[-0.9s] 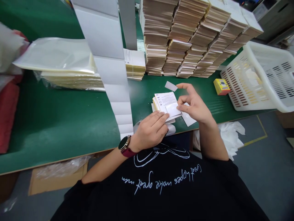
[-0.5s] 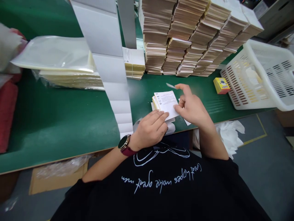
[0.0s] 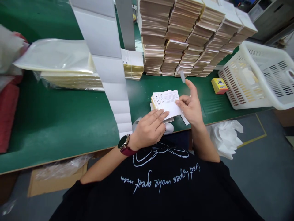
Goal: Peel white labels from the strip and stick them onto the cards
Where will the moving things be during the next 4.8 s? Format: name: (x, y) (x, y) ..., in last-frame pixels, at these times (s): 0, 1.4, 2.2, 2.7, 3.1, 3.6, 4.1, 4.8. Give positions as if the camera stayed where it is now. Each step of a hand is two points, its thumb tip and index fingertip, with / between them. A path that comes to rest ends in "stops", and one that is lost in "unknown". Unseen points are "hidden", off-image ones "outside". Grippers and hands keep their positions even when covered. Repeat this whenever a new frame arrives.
long white label strip: (113, 80) (113, 80) (113, 80) (113, 80) (113, 80) (117, 84) (119, 85) (114, 82)
white printed card: (170, 104) (186, 118) (186, 118) (186, 118) hidden hidden hidden hidden
white printed card: hidden (166, 103) (167, 104) (173, 102) (191, 106) (198, 108) (198, 108) hidden
small white label: (182, 76) (171, 108) (171, 109) (175, 108) (191, 110) hidden hidden hidden
small white label: hidden hidden hidden hidden hidden (176, 125) (178, 129) (173, 106)
left hand: (164, 127)/(163, 128) (164, 127)/(164, 127) (164, 128)/(165, 127) (165, 127)/(164, 128) (164, 127)/(164, 128) (167, 125)/(166, 123) (167, 127)/(170, 128) (164, 125)/(167, 125)
right hand: (174, 100)/(185, 80) (173, 103)/(174, 103) (170, 103)/(176, 99) (173, 101)/(179, 104) (194, 103)/(193, 107) (180, 129)/(182, 126) (187, 129)/(189, 132) (176, 100)/(176, 101)

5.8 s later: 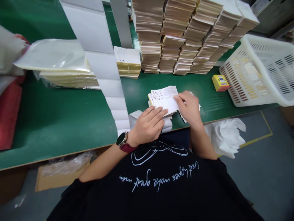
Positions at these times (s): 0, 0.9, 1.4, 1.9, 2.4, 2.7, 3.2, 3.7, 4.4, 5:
long white label strip: (109, 80) (112, 88) (119, 89) (115, 86) (115, 81) (115, 81) (115, 81) (118, 85) (112, 84) (108, 83)
white printed card: (169, 99) (190, 104) (190, 104) (190, 104) (190, 104) hidden hidden hidden hidden hidden
white printed card: hidden (169, 101) (169, 101) (169, 101) (166, 99) (166, 100) (179, 97) (192, 104) stops
small white label: hidden (172, 120) (169, 124) (202, 111) (171, 103) (170, 105) (180, 103) hidden hidden hidden
small white label: hidden hidden hidden hidden hidden hidden hidden (171, 126) (202, 112) (166, 106)
left hand: (161, 124)/(164, 124) (162, 128)/(168, 125) (168, 131)/(174, 128) (162, 126)/(165, 124) (160, 123)/(164, 122) (160, 122)/(164, 122) (162, 123)/(163, 123) (163, 124)/(160, 128) (159, 122)/(162, 121) (159, 126)/(162, 126)
right hand: (175, 97)/(175, 104) (178, 128)/(182, 125) (176, 129)/(177, 130) (205, 115)/(204, 116) (173, 96)/(176, 97) (173, 98)/(174, 99) (183, 97)/(186, 99) (178, 126)/(180, 120) (203, 116)/(202, 116) (167, 98)/(172, 99)

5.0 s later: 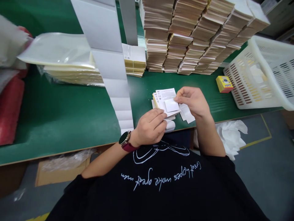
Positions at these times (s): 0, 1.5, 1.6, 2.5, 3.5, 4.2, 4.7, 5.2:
white printed card: (167, 101) (193, 102) (196, 104) (196, 104) hidden hidden hidden hidden
white printed card: hidden (174, 101) (174, 101) (174, 101) (173, 101) (194, 102) (191, 105) (192, 104)
white printed card: hidden hidden hidden hidden hidden (170, 103) (178, 102) (176, 102)
small white label: (172, 106) (194, 107) hidden hidden hidden hidden hidden hidden
small white label: hidden hidden hidden (204, 113) (175, 106) (194, 108) hidden hidden
left hand: (163, 126)/(166, 126) (162, 123)/(159, 125) (164, 121)/(160, 125) (164, 123)/(169, 121) (163, 123)/(169, 123) (164, 124)/(161, 126) (166, 123)/(165, 124) (165, 124)/(162, 126)
right hand: (173, 98)/(178, 99) (197, 105)/(200, 104) (192, 115)/(196, 110) (210, 115)/(208, 116) (178, 99)/(180, 96) (198, 103)/(198, 103) (193, 98)/(191, 102) (194, 108)/(197, 109)

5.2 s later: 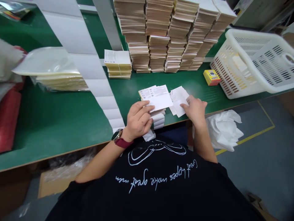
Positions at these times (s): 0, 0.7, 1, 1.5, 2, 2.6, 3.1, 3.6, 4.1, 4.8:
long white label strip: (97, 80) (104, 84) (107, 87) (108, 85) (104, 83) (104, 83) (104, 83) (103, 86) (100, 85) (101, 84)
white printed card: (161, 98) (161, 98) (161, 98) (161, 98) (160, 96) (160, 98) (179, 98) (176, 95) (176, 95) hidden
small white label: hidden (164, 123) (163, 124) (178, 110) (163, 101) (163, 103) hidden hidden hidden hidden
small white label: hidden hidden hidden hidden hidden hidden hidden (160, 116) (174, 102) (155, 102)
left hand: (151, 119)/(149, 121) (157, 125)/(164, 122) (158, 123)/(165, 122) (156, 116)/(159, 116) (153, 117)/(158, 116) (156, 118)/(157, 118) (154, 117)/(149, 120) (154, 118)/(158, 112) (150, 118)/(154, 116) (149, 120)/(153, 118)
right hand: (182, 102)/(186, 103) (170, 122)/(171, 120) (168, 122)/(169, 120) (183, 106)/(185, 107) (165, 95)/(167, 95) (165, 96)/(167, 87) (179, 105)/(183, 97) (164, 118)/(167, 116) (177, 99)/(180, 99) (155, 96)/(159, 97)

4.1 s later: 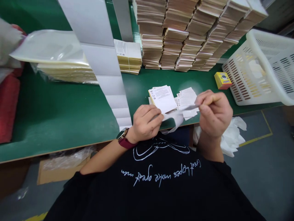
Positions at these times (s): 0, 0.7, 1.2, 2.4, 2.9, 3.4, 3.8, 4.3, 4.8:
long white label strip: (110, 80) (111, 79) (111, 79) (110, 76) (117, 81) (110, 77) stops
white printed card: (164, 99) (162, 98) (164, 99) (194, 102) (194, 102) (194, 102) hidden hidden hidden
white printed card: hidden hidden hidden (170, 99) (170, 99) (168, 97) (166, 96) (171, 95) (190, 101)
small white label: (190, 107) (166, 104) (168, 104) hidden hidden hidden hidden hidden hidden
small white label: hidden hidden hidden hidden (173, 125) (172, 99) (170, 101) (172, 102) hidden
left hand: (160, 120)/(165, 119) (159, 122)/(163, 121) (159, 123)/(163, 121) (163, 123)/(159, 128) (166, 125)/(169, 124) (161, 120)/(165, 118) (162, 120)/(164, 119) (162, 120)/(164, 119) (159, 119)/(157, 122)
right hand: (195, 105)/(198, 106) (167, 98)/(171, 98) (165, 101)/(173, 97) (180, 125)/(184, 119) (182, 126)/(184, 128) (175, 93)/(179, 94) (172, 95)/(174, 96) (172, 94)/(177, 98) (189, 106)/(194, 102)

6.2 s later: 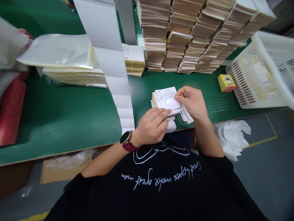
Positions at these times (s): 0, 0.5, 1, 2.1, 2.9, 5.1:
long white label strip: (117, 80) (117, 80) (117, 82) (114, 86) (113, 79) (114, 81)
white printed card: (169, 99) (172, 98) (191, 103) (194, 114) hidden hidden
white printed card: hidden hidden (171, 101) (171, 101) (169, 100) (195, 105)
small white label: hidden hidden hidden (194, 105) (172, 104) hidden
left hand: (164, 126)/(168, 125) (165, 125)/(167, 124) (166, 124)/(159, 126) (161, 116)/(163, 118) (164, 124)/(167, 124) (165, 125)/(169, 124)
right hand: (175, 97)/(177, 98) (173, 98)/(180, 100) (196, 104)/(199, 105) (206, 105)/(207, 106) (174, 97)/(177, 99) (202, 115)/(204, 116)

